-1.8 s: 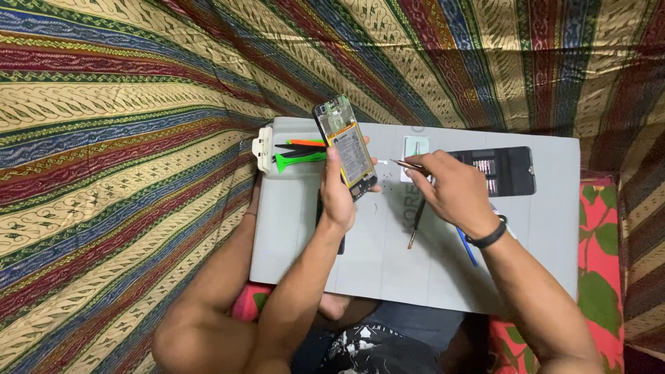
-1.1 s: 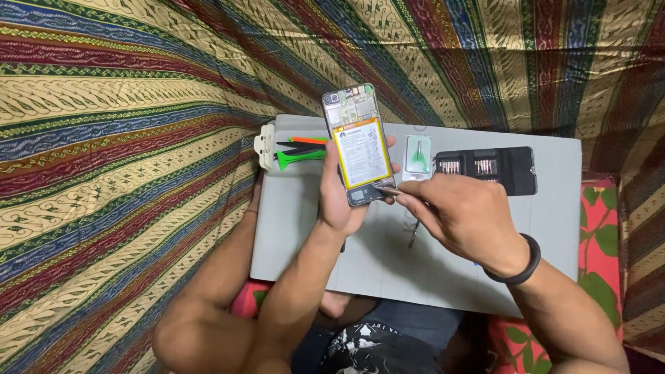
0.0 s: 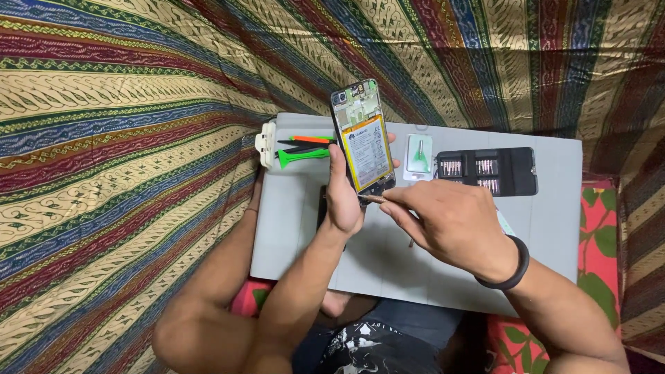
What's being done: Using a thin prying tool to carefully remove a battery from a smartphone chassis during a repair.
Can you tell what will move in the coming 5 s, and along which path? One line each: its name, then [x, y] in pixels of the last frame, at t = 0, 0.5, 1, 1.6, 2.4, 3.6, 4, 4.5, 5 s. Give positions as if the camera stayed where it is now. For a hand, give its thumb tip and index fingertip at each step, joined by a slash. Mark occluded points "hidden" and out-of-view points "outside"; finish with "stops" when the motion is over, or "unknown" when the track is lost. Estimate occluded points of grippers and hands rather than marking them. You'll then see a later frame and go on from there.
copper precision screwdriver: [380, 199] [381, 200] [378, 195] [377, 195] [380, 194] [393, 191] [394, 192] [392, 192] [379, 191]
right hand: [390, 200]/[387, 199] [390, 200]/[388, 199] [391, 195]/[404, 198] [389, 189]/[404, 200] [385, 192]/[403, 193] [388, 192]/[403, 180] [394, 194]/[406, 184] [394, 195]/[401, 184] [396, 187]/[400, 192]

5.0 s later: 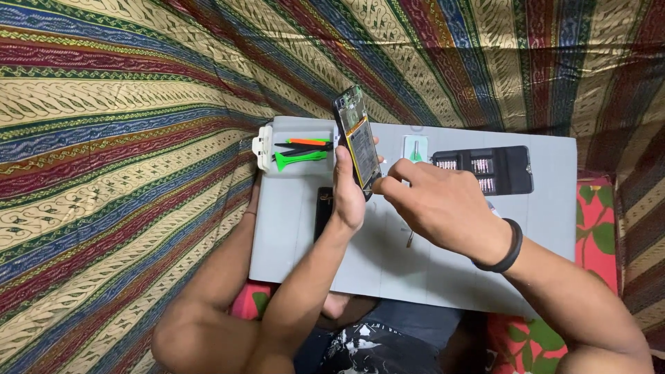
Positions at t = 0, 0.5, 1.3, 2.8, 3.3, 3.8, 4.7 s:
copper precision screwdriver: [375, 191] [381, 191] [390, 190] [374, 191] stops
left hand: [335, 147]/[367, 133] [332, 144]/[363, 131] [342, 150]/[347, 125] [342, 147]/[366, 134] [345, 147]/[362, 129] [347, 149]/[360, 128] [350, 148]/[359, 122]
right hand: [392, 188]/[395, 192] [377, 196]/[374, 187] [373, 192]/[367, 185] [385, 189]/[370, 187] [386, 188]/[372, 188] [382, 193]/[381, 190] [387, 193]/[387, 187]

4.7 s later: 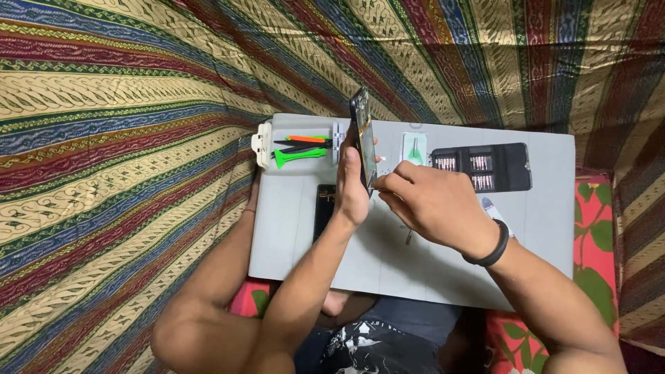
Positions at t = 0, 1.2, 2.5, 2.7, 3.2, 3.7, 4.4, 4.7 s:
opened smartphone with exposed battery: [363, 141] [338, 148] [357, 136] [359, 136] [358, 136] [356, 139] [352, 137] [357, 139]
left hand: [349, 146]/[358, 121] [323, 145]/[348, 144] [325, 133]/[368, 127] [327, 133]/[369, 125] [334, 141]/[366, 127] [334, 143]/[360, 129] [332, 142]/[360, 127] [337, 144]/[362, 131]
right hand: [386, 192]/[387, 186] [402, 187]/[397, 181] [381, 201]/[376, 193] [380, 203]/[375, 195] [383, 200]/[385, 197] [379, 192]/[386, 191] [383, 190]/[397, 191] [383, 187]/[398, 194]

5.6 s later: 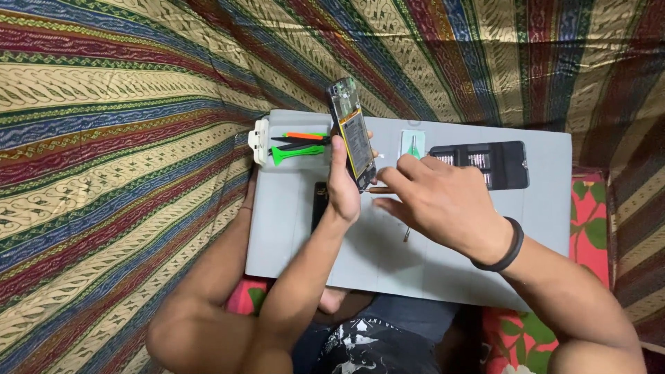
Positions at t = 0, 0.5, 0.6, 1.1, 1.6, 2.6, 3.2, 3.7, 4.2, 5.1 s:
opened smartphone with exposed battery: [351, 133] [353, 134] [351, 134] [353, 136] [354, 134] [339, 135] [334, 138] [347, 141] [354, 136] [357, 138]
copper precision screwdriver: [384, 190] [381, 192] [384, 190] [380, 191] [382, 191] [391, 179] [401, 174] [409, 171] [386, 197] [381, 193]
left hand: [332, 137]/[363, 129] [334, 139]/[359, 124] [333, 139]/[357, 123] [337, 139]/[353, 121] [340, 136]/[353, 118] [326, 135]/[339, 122] [321, 141]/[333, 129] [317, 134]/[355, 127] [318, 134]/[365, 127] [339, 153]/[356, 123]
right hand: [381, 194]/[394, 182] [381, 185]/[400, 188] [378, 193]/[393, 184] [383, 191]/[393, 187] [380, 193]/[388, 184] [397, 181]/[393, 174] [399, 185]/[390, 178] [409, 176]/[407, 165] [389, 202]/[386, 194] [392, 195]/[394, 196]

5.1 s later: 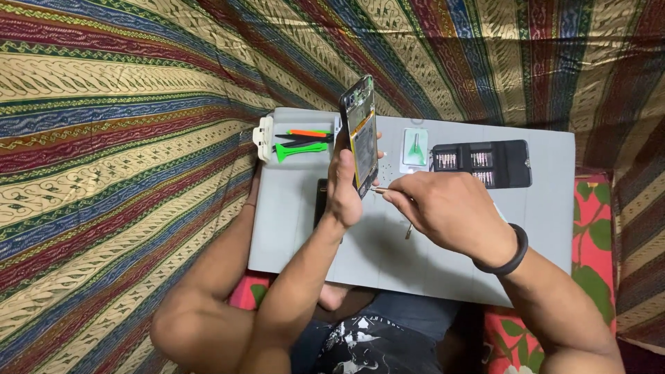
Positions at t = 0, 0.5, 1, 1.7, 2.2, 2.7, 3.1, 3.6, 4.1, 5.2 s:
opened smartphone with exposed battery: [359, 136] [357, 135] [357, 136] [357, 135] [358, 135] [357, 134] [358, 134] [355, 135] [354, 136] [336, 135]
left hand: [342, 151]/[359, 122] [338, 146]/[353, 119] [339, 145]/[354, 122] [341, 146]/[353, 120] [341, 144]/[353, 119] [342, 143]/[354, 119] [342, 143]/[355, 120] [339, 141]/[352, 119] [337, 140]/[350, 117] [318, 139]/[334, 122]
right hand: [395, 193]/[396, 194] [390, 186]/[409, 191] [394, 195]/[398, 178] [393, 190]/[399, 184] [390, 186]/[399, 182] [395, 186]/[398, 181] [394, 188]/[397, 180] [392, 189]/[397, 185] [390, 186]/[390, 180] [401, 182]/[392, 177]

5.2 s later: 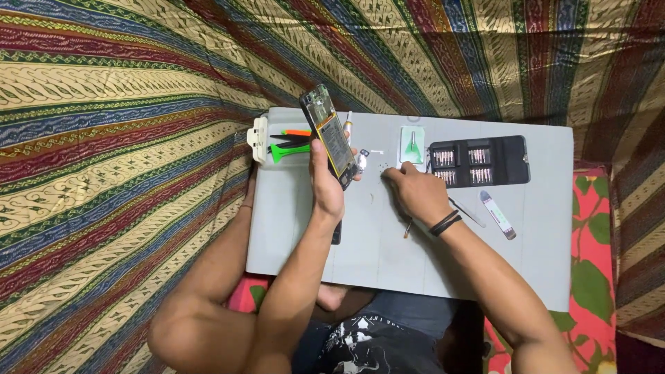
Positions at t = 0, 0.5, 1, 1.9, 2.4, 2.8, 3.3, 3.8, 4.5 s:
opened smartphone with exposed battery: [330, 136] [330, 135] [337, 136] [349, 138] stops
copper precision screwdriver: hidden [400, 172] [402, 168] [381, 187] [384, 185] stops
left hand: [313, 140]/[329, 122] [312, 139]/[331, 123] [300, 130]/[346, 118] [329, 150]/[358, 126] [328, 150]/[353, 125] [329, 148]/[350, 122] [328, 148]/[349, 122] [326, 147]/[345, 121] [330, 148]/[343, 120]
right hand: [397, 181]/[389, 177] [401, 179]/[403, 169] [408, 176]/[404, 166] [391, 188]/[393, 186] [395, 187]/[398, 186] [391, 190]/[399, 178] [389, 190]/[396, 176] [387, 189]/[391, 171] [393, 189]/[393, 177]

